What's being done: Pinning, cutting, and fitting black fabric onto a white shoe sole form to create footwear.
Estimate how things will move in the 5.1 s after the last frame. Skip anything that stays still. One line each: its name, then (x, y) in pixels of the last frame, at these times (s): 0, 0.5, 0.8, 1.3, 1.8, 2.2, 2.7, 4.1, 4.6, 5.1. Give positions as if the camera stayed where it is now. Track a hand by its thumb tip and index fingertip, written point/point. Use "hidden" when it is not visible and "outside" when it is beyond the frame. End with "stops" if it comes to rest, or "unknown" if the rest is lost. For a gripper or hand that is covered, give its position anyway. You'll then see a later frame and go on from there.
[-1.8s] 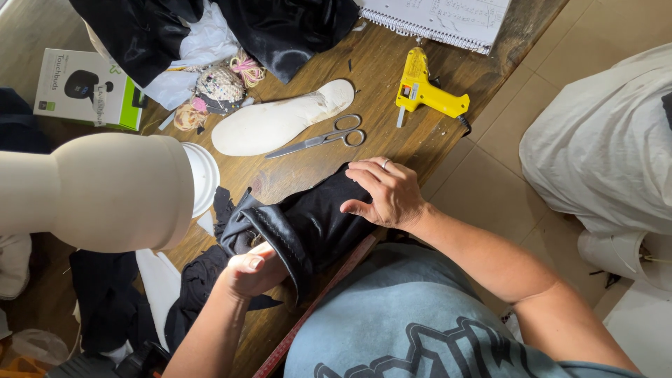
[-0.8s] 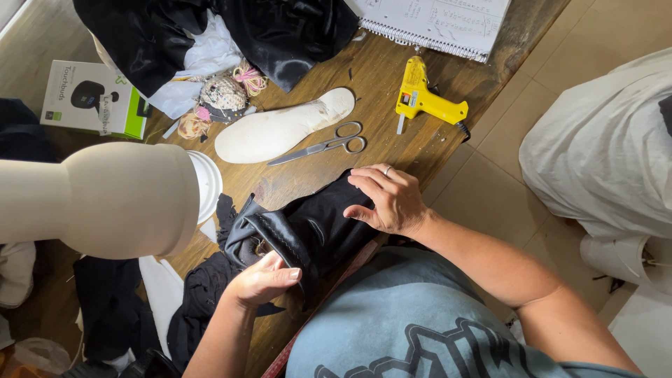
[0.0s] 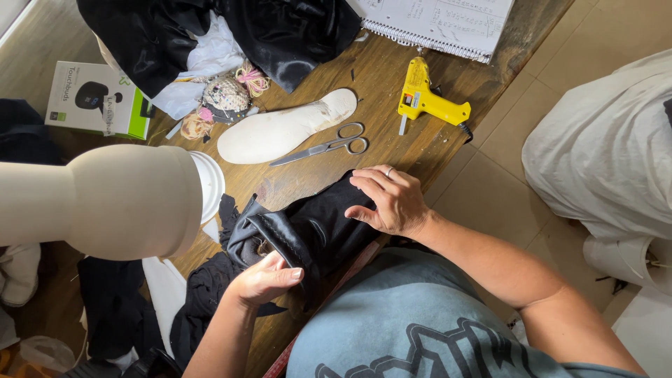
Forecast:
left hand: (297, 276)/(315, 247) (288, 279)/(317, 243) stops

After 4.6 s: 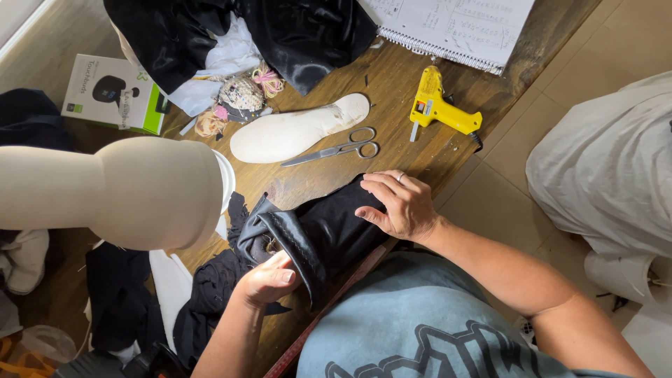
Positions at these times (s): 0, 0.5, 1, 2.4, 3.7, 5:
left hand: (294, 276)/(322, 244) (293, 276)/(324, 245) (291, 278)/(323, 243) (311, 260)/(320, 250) (297, 252)/(294, 248) (323, 263)/(297, 257)
right hand: (355, 210)/(362, 183) (356, 210)/(362, 184) (357, 210)/(363, 184) (368, 195)/(363, 187) (331, 238)/(335, 236) (304, 246)/(316, 246)

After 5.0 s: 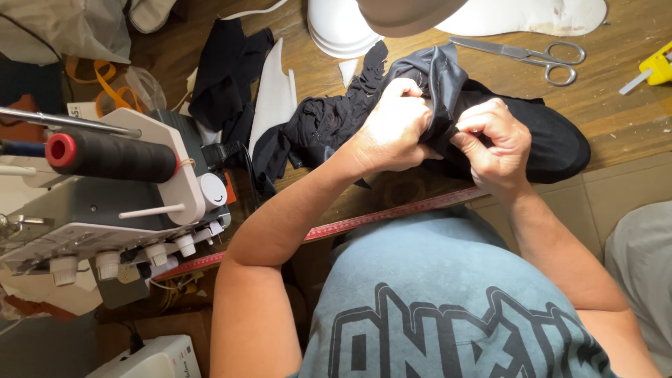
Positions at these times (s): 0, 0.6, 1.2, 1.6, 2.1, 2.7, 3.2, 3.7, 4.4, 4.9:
black fabric-covered boot: (475, 119) (483, 123) (473, 122) (467, 130) (465, 129) (457, 131) (456, 130) (456, 128) (456, 129) (471, 128)
left hand: (440, 159)/(420, 138) (447, 130)/(437, 122) (393, 115)/(403, 88) (380, 124)/(375, 92) (393, 140)/(420, 106) (371, 112)/(394, 102) (407, 122)/(424, 99) (424, 129)/(416, 127) (443, 126)/(432, 130) (441, 100)/(429, 106)
right hand: (452, 125)/(461, 133) (468, 144)/(474, 150) (450, 131)/(460, 137) (443, 122)/(457, 125) (454, 117)/(468, 116) (469, 130)/(434, 114) (448, 123)/(450, 126) (450, 120)/(451, 125) (453, 115)/(454, 113) (438, 151)/(444, 152)

